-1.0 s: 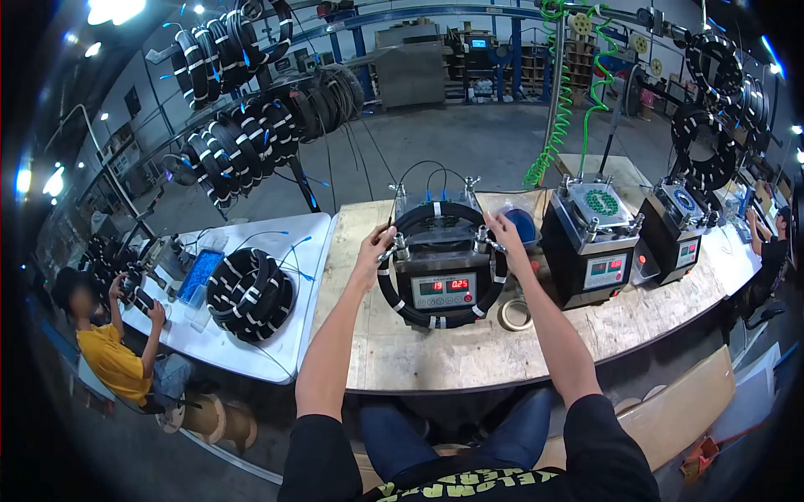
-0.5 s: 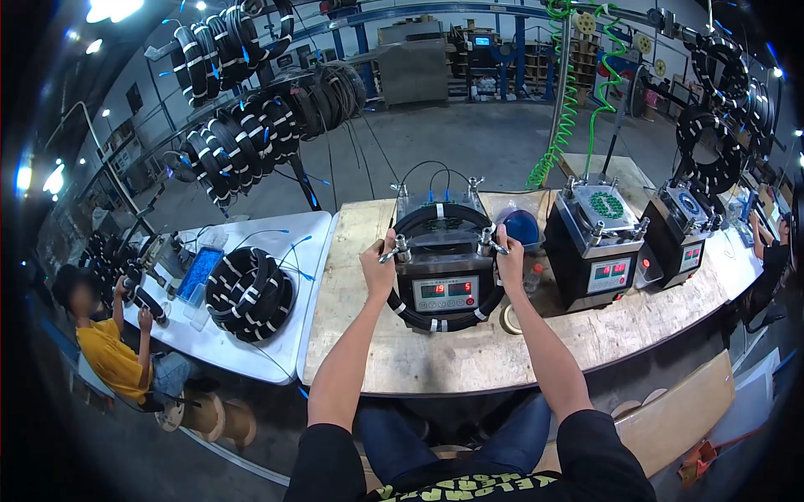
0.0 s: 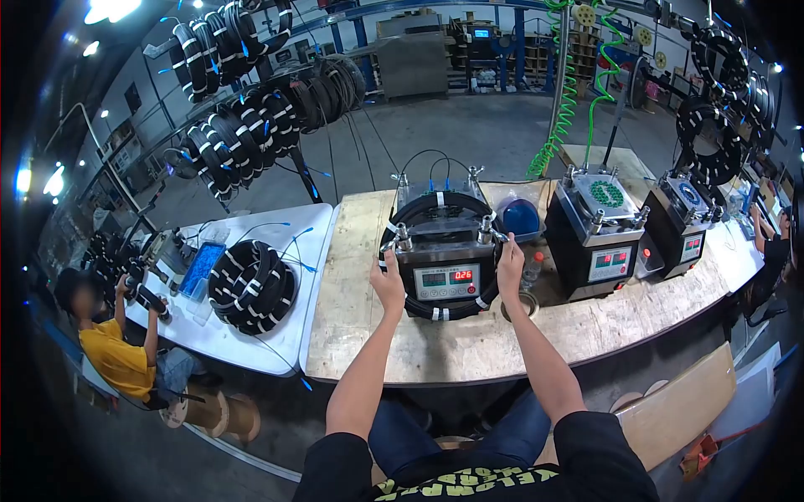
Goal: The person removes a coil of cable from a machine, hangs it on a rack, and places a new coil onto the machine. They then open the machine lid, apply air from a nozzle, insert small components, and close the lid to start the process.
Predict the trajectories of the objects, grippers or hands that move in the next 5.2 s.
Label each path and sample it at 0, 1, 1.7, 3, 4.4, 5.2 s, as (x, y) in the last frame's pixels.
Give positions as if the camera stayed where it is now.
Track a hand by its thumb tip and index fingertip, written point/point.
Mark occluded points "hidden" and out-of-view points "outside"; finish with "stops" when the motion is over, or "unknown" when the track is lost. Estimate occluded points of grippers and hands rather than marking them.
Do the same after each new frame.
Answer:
left hand: (388, 252)/(386, 255) (394, 277)/(396, 282) (396, 276)/(397, 279) (376, 251)/(392, 259) (407, 205)/(401, 209) (389, 232)/(390, 244)
right hand: (509, 237)/(499, 250) (512, 254)/(504, 258) (502, 276)/(503, 270) (508, 214)/(503, 227) (463, 198)/(473, 200) (501, 192)/(490, 207)

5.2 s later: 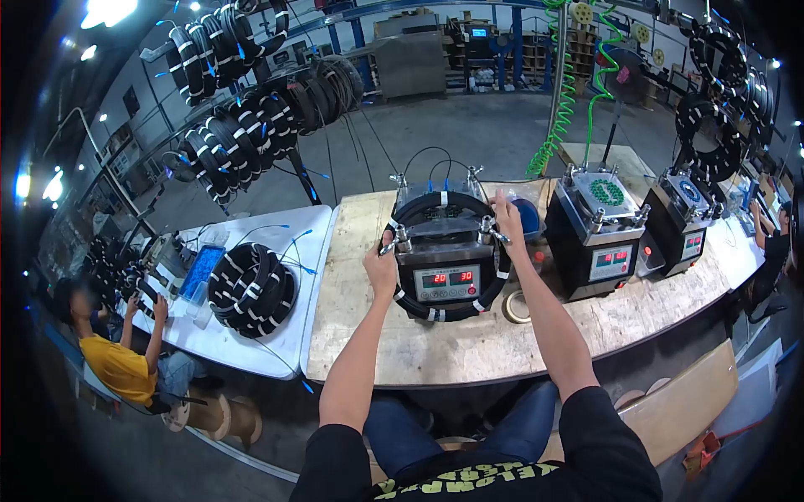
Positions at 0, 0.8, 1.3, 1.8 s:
left hand: (388, 233)/(389, 246) (372, 222)/(380, 223) (392, 237)/(392, 235) (392, 240)/(393, 241)
right hand: (500, 191)/(490, 207) (517, 229)/(508, 251) (493, 166)/(493, 175) (479, 162)/(479, 170)

